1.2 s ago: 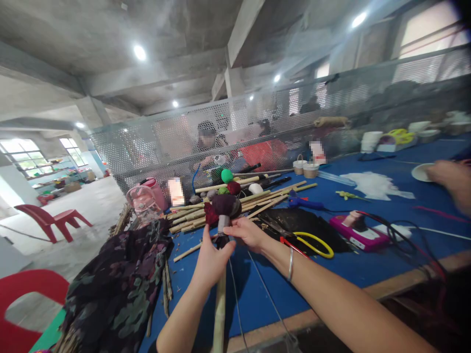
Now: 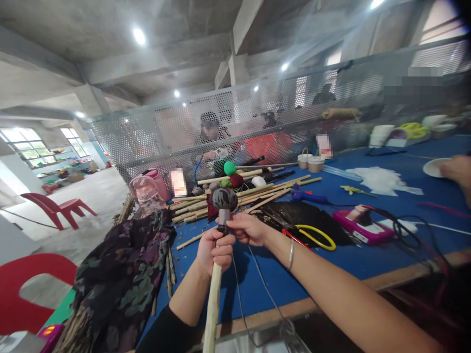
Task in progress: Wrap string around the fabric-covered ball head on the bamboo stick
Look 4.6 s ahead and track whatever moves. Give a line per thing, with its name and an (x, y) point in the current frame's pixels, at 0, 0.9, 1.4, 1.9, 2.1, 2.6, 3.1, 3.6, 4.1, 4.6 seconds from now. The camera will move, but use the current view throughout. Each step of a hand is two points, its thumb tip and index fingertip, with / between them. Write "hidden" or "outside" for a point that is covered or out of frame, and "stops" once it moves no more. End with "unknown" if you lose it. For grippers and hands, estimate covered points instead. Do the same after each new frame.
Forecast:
bamboo stick with fabric-covered ball head: (217, 273) (214, 272) (216, 274) (222, 272) (223, 264) (219, 276) (221, 272) (223, 269) (217, 277) (216, 270)
left hand: (224, 230)/(217, 242) (208, 215)/(217, 230) (215, 220)/(220, 233) (228, 232)/(231, 241) (232, 224)/(225, 220) (230, 225)/(226, 228) (229, 223)/(223, 232) (231, 226)/(227, 221) (227, 226)/(219, 224) (224, 222)/(222, 225)
right hand: (227, 224)/(224, 225) (226, 221)/(235, 229) (223, 221)/(236, 228) (230, 224)/(244, 225) (231, 218)/(245, 221) (226, 217)/(231, 226) (227, 218)/(230, 220) (228, 221)/(229, 225) (227, 221)/(230, 226) (229, 219)/(233, 221)

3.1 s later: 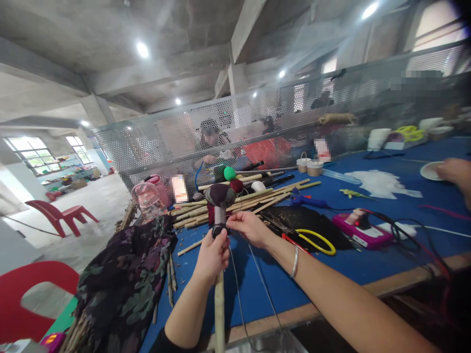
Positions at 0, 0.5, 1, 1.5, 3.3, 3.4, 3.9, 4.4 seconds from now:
bamboo stick with fabric-covered ball head: (220, 277) (223, 274) (217, 283) (216, 275) (198, 279) (199, 277) (200, 270) (200, 269)
gray string: (237, 282) (237, 282) (236, 283) (237, 283) (238, 285) (235, 282) (266, 238) (262, 217)
left hand: (228, 228)/(223, 237) (230, 231)/(226, 227) (227, 231)/(219, 229) (223, 227)/(221, 230) (199, 221)/(201, 227) (202, 222)/(203, 228) stops
right hand: (226, 223)/(229, 225) (227, 226)/(228, 230) (226, 226)/(230, 231) (228, 224)/(232, 227) (297, 317)/(296, 315) (265, 262)/(271, 269) (233, 209)/(238, 211) (212, 148)/(211, 152)

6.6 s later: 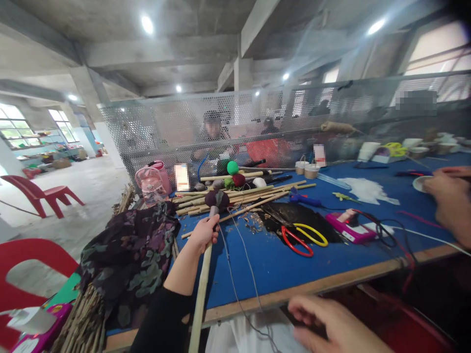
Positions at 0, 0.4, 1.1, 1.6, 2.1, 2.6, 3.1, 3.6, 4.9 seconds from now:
bamboo stick with fabric-covered ball head: (205, 270) (214, 255) (208, 250) (220, 241) (229, 248) (223, 254) (222, 255) (227, 257) (226, 256)
gray string: (247, 257) (244, 262) (249, 256) (249, 249) (254, 254) (253, 256) (256, 260) (260, 263) (265, 262)
left hand: (221, 215)/(218, 222) (232, 210)/(229, 216) (224, 205)/(220, 210) (223, 198)/(228, 216) (223, 204)/(232, 214) (241, 220)/(230, 216) (235, 226)/(232, 223) (242, 221)/(236, 216) (231, 209)/(233, 213)

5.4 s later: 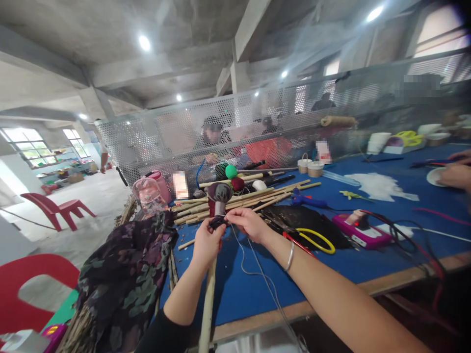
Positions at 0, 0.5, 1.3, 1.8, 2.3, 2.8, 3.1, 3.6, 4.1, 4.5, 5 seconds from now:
bamboo stick with fabric-covered ball head: (212, 270) (216, 266) (220, 274) (218, 271) (216, 270) (227, 272) (221, 273) (221, 275) (220, 271) (216, 273) (220, 275)
gray string: (261, 272) (262, 271) (264, 266) (264, 268) (262, 267) (266, 266) (263, 261) (263, 261) (265, 259) (259, 255) (260, 257)
left hand: (226, 224)/(221, 222) (227, 222)/(230, 233) (230, 226)/(222, 221) (229, 224)/(220, 222) (227, 227)/(229, 226) (228, 217)/(234, 225) (224, 220)/(228, 230) (224, 226)/(230, 233) (226, 221)/(231, 227) (219, 224)/(222, 232) (206, 219)/(231, 233)
right hand: (227, 216)/(227, 220) (232, 214)/(229, 212) (232, 215)/(236, 221) (230, 215)/(237, 220) (232, 216)/(231, 217) (227, 217)/(230, 223) (228, 220)/(232, 226) (230, 220)/(234, 224) stops

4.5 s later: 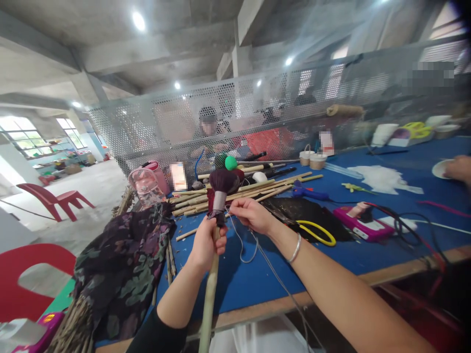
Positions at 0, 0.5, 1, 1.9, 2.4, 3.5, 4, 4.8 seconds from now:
bamboo stick with fabric-covered ball head: (214, 265) (219, 267) (224, 255) (212, 265) (215, 265) (212, 266) (214, 262) (219, 265)
left hand: (218, 215)/(221, 223) (204, 210)/(230, 224) (227, 204)/(234, 213) (215, 211)/(223, 218) (217, 211)/(223, 222) (223, 213)/(215, 217) (223, 215)/(225, 220) (227, 220)/(219, 217)

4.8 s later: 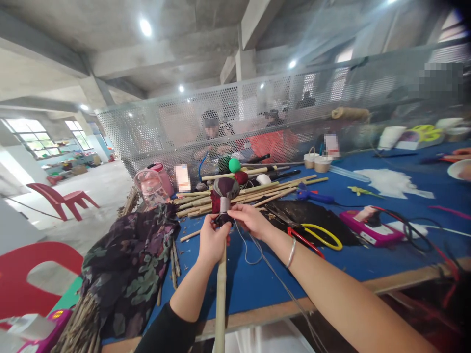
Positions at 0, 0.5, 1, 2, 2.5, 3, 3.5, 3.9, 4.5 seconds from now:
bamboo stick with fabric-covered ball head: (222, 267) (221, 263) (227, 260) (217, 266) (220, 264) (212, 266) (212, 264) (224, 264) (221, 261)
left hand: (231, 222)/(222, 218) (231, 221)/(222, 218) (234, 223)/(233, 223) (228, 218)/(221, 216) (227, 218)/(230, 217) (227, 219)/(220, 219) (225, 215)/(225, 220) (227, 219)/(235, 223) (229, 217)/(225, 218)

